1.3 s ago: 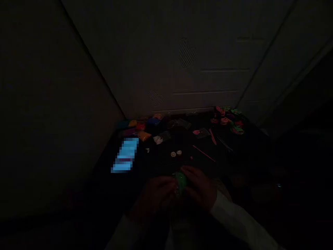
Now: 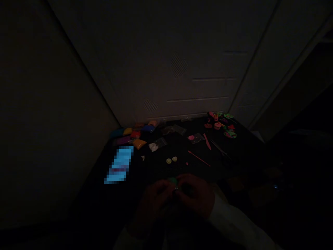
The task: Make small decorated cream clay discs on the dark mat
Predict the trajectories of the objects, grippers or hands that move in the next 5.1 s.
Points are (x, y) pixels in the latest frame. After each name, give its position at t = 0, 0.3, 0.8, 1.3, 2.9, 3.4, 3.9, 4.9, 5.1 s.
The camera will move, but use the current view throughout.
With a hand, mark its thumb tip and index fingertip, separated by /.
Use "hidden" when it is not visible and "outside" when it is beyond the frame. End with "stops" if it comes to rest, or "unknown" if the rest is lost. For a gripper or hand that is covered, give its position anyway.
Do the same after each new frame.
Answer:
green clay in clear bag: (173, 183) (174, 183) (173, 183) (178, 183) (156, 155) (160, 160) (164, 166) (172, 193) (172, 193)
left hand: (174, 186)/(174, 192) (173, 186)/(175, 191) (176, 189)/(177, 198) (178, 194)/(177, 190) (155, 160)/(159, 152) unknown
right hand: (178, 194)/(177, 189) (177, 196)/(177, 189) (182, 191)/(180, 191) (187, 180)/(188, 183) unknown

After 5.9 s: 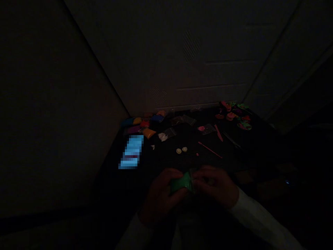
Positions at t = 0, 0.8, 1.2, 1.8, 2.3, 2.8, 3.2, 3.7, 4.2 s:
green clay in clear bag: (183, 183) (173, 172) (173, 172) (181, 180) (181, 182) (175, 175) (176, 174) (176, 172) (182, 174)
left hand: (183, 189)/(182, 177) (171, 177)/(167, 169) (172, 177)/(169, 165) (182, 185)/(182, 172) (184, 187)/(185, 175) (176, 181)/(176, 169) (175, 180)/(174, 169) (176, 178)/(174, 166) (182, 180)/(181, 164)
right hand: (194, 182)/(191, 180) (205, 159)/(204, 159) (211, 159)/(208, 157) (194, 179)/(190, 172) (190, 181)/(188, 180) (210, 161)/(207, 159) (205, 164)/(201, 161) (211, 159)/(208, 156) (194, 176)/(193, 170)

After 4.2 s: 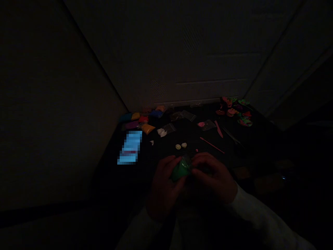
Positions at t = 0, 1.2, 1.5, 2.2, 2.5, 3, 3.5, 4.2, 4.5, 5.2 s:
green clay in clear bag: (181, 169) (183, 171) (189, 175) (183, 178) (182, 181) (184, 179) (190, 175) stops
left hand: (182, 175)/(181, 159) (186, 175)/(185, 163) (183, 173)/(187, 171) (192, 185)/(188, 167) (191, 188)/(189, 170) (190, 187)/(186, 172) (183, 178)/(186, 174) (183, 177)/(186, 176) (182, 176)/(182, 173) (184, 177)/(186, 175)
right hand: (194, 172)/(193, 165) (194, 172)/(192, 171) (198, 173)/(193, 171) (194, 180)/(187, 172) (194, 185)/(186, 182) (196, 177)/(196, 166) (197, 173)/(195, 174) (194, 177)/(190, 176) (197, 173)/(193, 172) (192, 175)/(190, 174)

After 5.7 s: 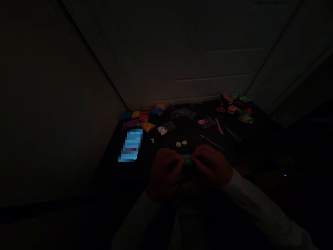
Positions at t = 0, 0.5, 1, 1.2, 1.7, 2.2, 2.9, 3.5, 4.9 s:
green clay in clear bag: (186, 160) (188, 160) (188, 159) (186, 155) (172, 125) (163, 118) stops
left hand: (181, 161)/(181, 160) (185, 160)/(186, 159) (183, 158)/(184, 158) (181, 155)/(180, 157) (171, 129)/(165, 122) (162, 118)/(158, 117) (155, 106)/(152, 104) (162, 119)/(164, 119) (200, 149)/(197, 148)
right hand: (195, 160)/(191, 159) (192, 160)/(189, 160) (194, 156)/(192, 157) (190, 155)/(195, 155) (210, 137)/(206, 134) (201, 157)/(199, 153) (207, 149)/(208, 148) (212, 134)/(211, 139) (205, 154)/(205, 150)

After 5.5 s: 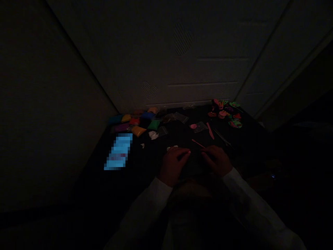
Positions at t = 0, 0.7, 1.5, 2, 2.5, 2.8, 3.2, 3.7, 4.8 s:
small pink clay piece: (189, 152) (185, 151) (194, 165) (196, 161) (198, 166) (199, 165) (199, 165) (198, 164) (196, 166)
left hand: (189, 153)/(191, 151) (183, 154)/(182, 150) (195, 167)/(193, 162) (198, 164)/(195, 153) (198, 171)/(197, 156) (196, 169)/(197, 163) (196, 168)/(198, 166) stops
right hand: (203, 154)/(201, 151) (202, 144)/(202, 146) unknown

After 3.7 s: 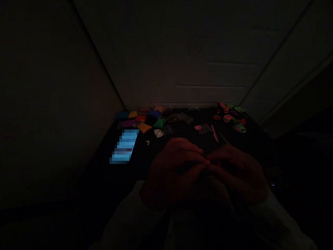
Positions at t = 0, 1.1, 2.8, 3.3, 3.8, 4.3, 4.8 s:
small pink clay piece: (208, 162) (207, 164) (204, 163) (187, 146) (190, 150) (202, 157) (207, 157)
left hand: (204, 165)/(207, 163) (205, 166)/(207, 165) (203, 166)/(204, 162) (182, 146)/(184, 145) (188, 150)/(188, 145) (199, 159)/(197, 153) (196, 160)/(204, 157)

